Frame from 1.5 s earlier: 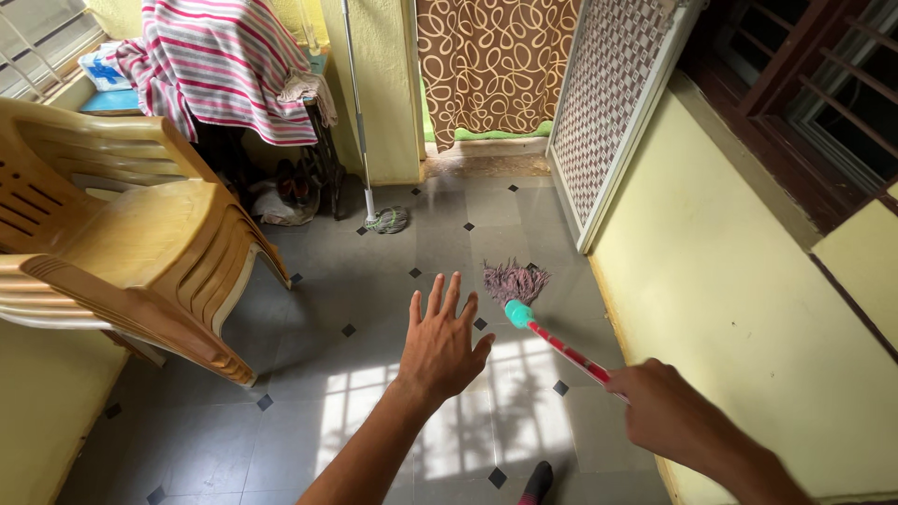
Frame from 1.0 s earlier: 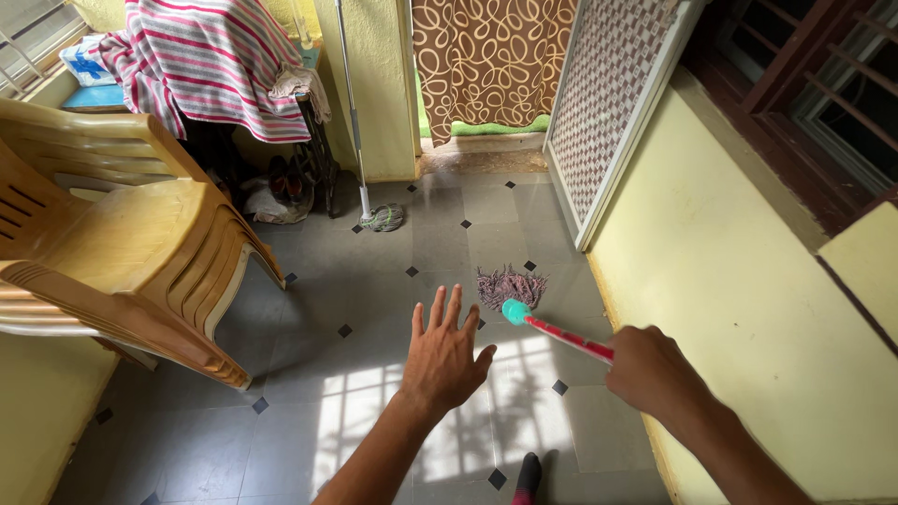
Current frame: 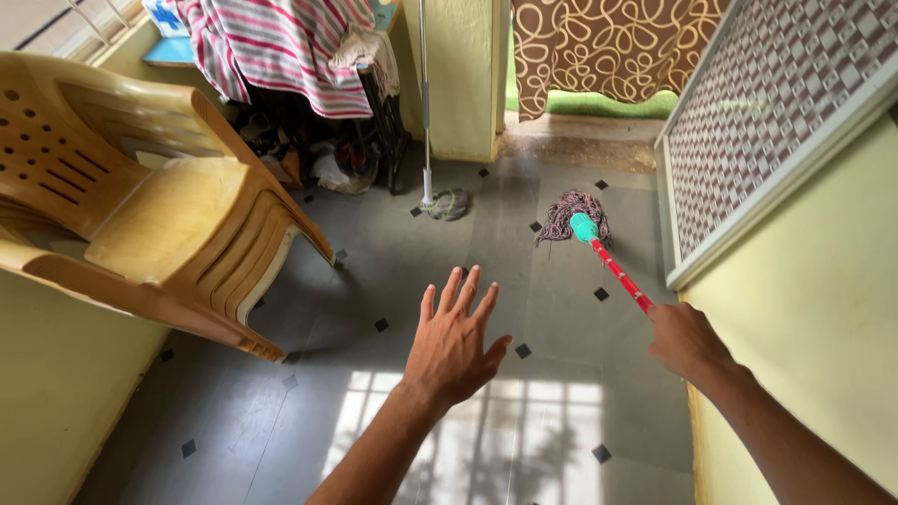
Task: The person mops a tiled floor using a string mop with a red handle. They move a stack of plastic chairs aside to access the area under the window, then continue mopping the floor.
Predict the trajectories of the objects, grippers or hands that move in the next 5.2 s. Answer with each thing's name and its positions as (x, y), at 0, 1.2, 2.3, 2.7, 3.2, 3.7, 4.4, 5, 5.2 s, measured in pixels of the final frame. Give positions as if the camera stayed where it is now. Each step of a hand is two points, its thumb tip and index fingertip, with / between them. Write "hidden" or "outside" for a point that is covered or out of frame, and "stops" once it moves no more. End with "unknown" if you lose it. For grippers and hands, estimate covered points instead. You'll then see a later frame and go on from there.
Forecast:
string mop with red handle: (596, 245) outside (492, 303) (500, 239) (456, 279) (327, 423) (373, 401) (426, 413) (444, 382)
left hand: (506, 342)/(491, 285) outside/(462, 453) (398, 373)/(392, 309) (384, 299)/(373, 242) (339, 321)/(333, 259) (296, 458)/(298, 367) (347, 441)/(352, 442) (379, 499)/(382, 491) (396, 460)/(400, 454)
right hand: (665, 340)/(661, 331) outside (564, 382)/(569, 377) (549, 295)/(541, 268) (498, 359)/(499, 346) (362, 497)/(369, 477) (449, 466)/(460, 419) (549, 453)/(557, 385) (556, 460)/(562, 386)

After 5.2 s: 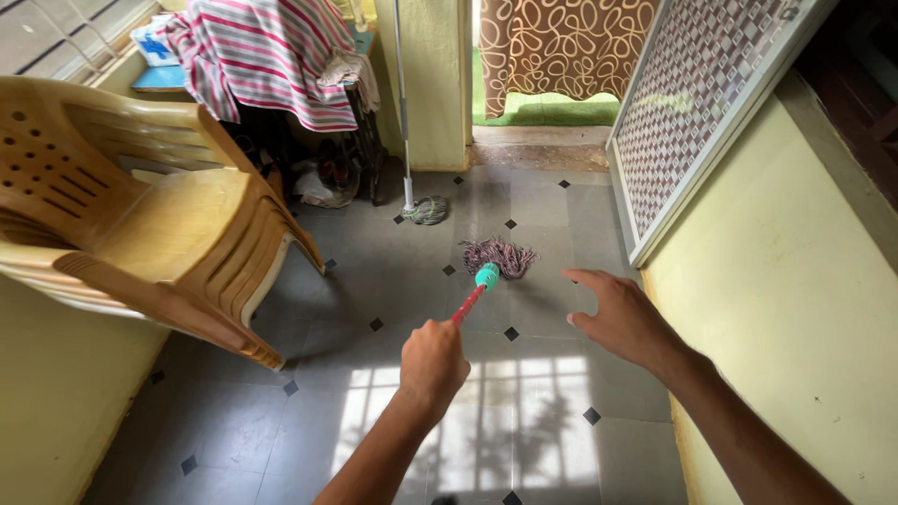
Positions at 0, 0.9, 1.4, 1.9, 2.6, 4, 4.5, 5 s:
string mop with red handle: (478, 290) (492, 165) (473, 203) (460, 311) (464, 271) (447, 227) (451, 305) (428, 292)
left hand: (447, 355)/(450, 351) (484, 216)/(485, 215) (428, 283)/(429, 279) (405, 404)/(401, 391) (445, 333)/(448, 314) (428, 300)/(427, 299) (446, 392)/(444, 392) (420, 364)/(424, 343)
right hand: (573, 317)/(570, 270) (596, 225)/(598, 188) (575, 238)/(570, 197) (572, 321)/(558, 273) (545, 305)/(533, 260) (539, 266)/(535, 227) (541, 332)/(537, 286) (498, 342)/(493, 298)

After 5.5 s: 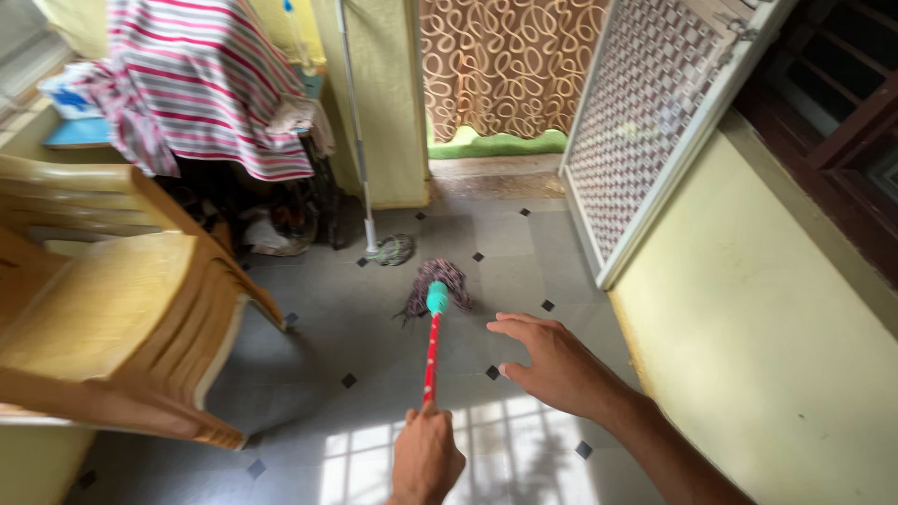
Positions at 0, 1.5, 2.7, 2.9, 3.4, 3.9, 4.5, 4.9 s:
string mop with red handle: (435, 318) (456, 160) (454, 332) (474, 382) outside outside outside outside
left hand: (436, 444)/(442, 434) (443, 215)/(442, 210) (444, 385)/(439, 374) (465, 441)/(460, 427) outside outside outside outside
right hand: (507, 370)/(497, 326) (544, 179)/(543, 150) (537, 335)/(535, 285) (555, 374)/(549, 317) outside/(624, 471) outside outside outside

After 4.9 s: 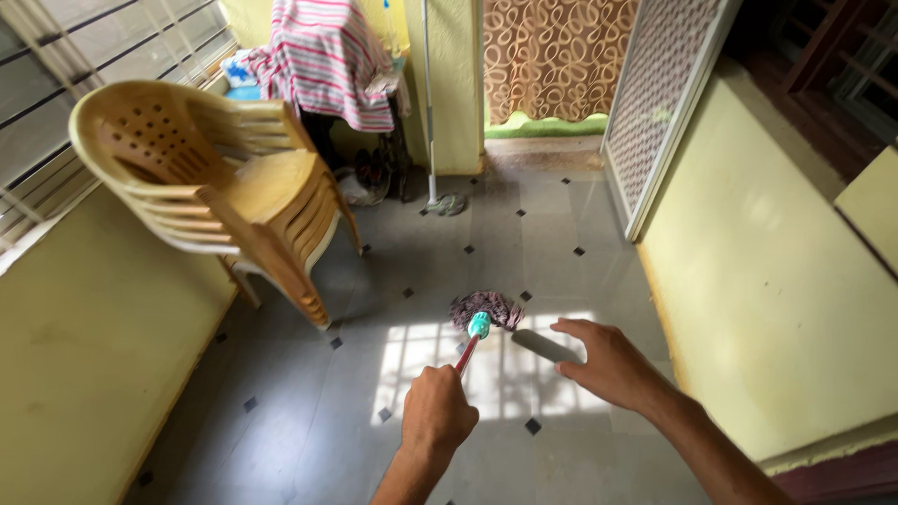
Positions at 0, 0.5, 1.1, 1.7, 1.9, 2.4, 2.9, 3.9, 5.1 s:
string mop with red handle: (476, 337) (490, 256) (474, 187) (486, 141) (492, 128) (495, 109) (486, 101) (426, 123) (167, 132)
left hand: (454, 410)/(450, 403) (481, 299)/(477, 295) (471, 218)/(470, 216) (490, 172)/(484, 168) (493, 161)/(490, 159) (505, 115)/(510, 132) (489, 106)/(480, 100) (404, 129)/(395, 99) (173, 135)/(158, 102)
right hand: (561, 368)/(556, 326) (590, 291)/(585, 259) (553, 218)/(556, 197) (531, 155)/(529, 137) (534, 142)/(529, 126) (514, 120)/(497, 100) (507, 105)/(504, 105) (443, 125)/(440, 127) (138, 79)/(161, 84)

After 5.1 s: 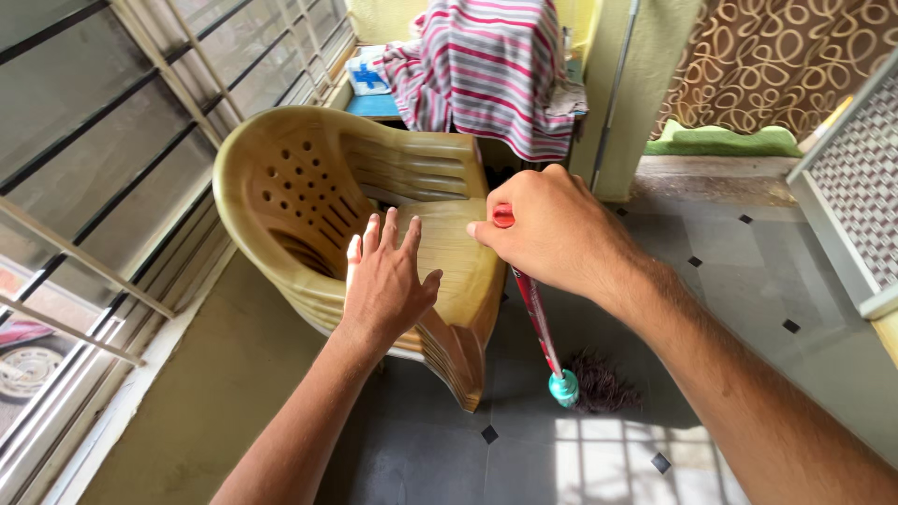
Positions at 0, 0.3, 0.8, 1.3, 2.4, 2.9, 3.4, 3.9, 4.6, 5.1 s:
string mop with red handle: (553, 361) (504, 349) (450, 332) (399, 317) (383, 299) (363, 299) (364, 322) (369, 329) (372, 332) (360, 331)
frosted glass sliding window panel: (91, 154) (91, 154) (91, 154) (91, 154) (91, 154) (25, 142) outside outside outside outside
left hand: (437, 274)/(412, 215) (383, 272)/(354, 215) (258, 276)/(207, 234) (138, 260)/(56, 220) (19, 231)/outside outside (0, 239)/outside outside outside (5, 261)/outside
right hand: (475, 231)/(516, 240) (414, 232)/(459, 242) (345, 238)/(380, 240) (314, 251)/(346, 252) (303, 236)/(338, 242) (300, 240)/(334, 249) (299, 246)/(285, 225) (299, 256)/(289, 250) (297, 263)/(290, 264) (271, 267)/(245, 254)

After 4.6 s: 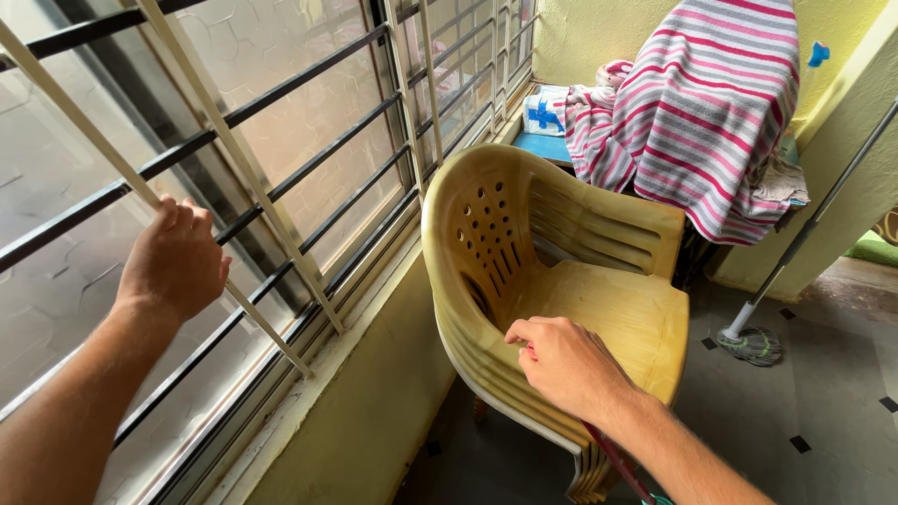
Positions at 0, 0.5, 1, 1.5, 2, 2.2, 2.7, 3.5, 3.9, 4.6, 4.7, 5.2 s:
string mop with red handle: (627, 474) (614, 470) (665, 464) outside outside outside outside hidden hidden hidden hidden hidden
frosted glass sliding window panel: (63, 252) (87, 343) (87, 343) (87, 343) (87, 343) (87, 343) (87, 343) (87, 343) (87, 343) hidden hidden hidden
left hand: (225, 261)/(178, 250) (227, 263)/(192, 214) (232, 267)/(193, 242) (425, 359)/(404, 298) outside/(700, 426) outside unknown
right hand: (531, 348)/(513, 342) (497, 344)/(463, 316) (477, 373)/(441, 353) (577, 363)/(549, 347) (764, 428)/(724, 409) outside/(817, 497) outside outside outside unknown

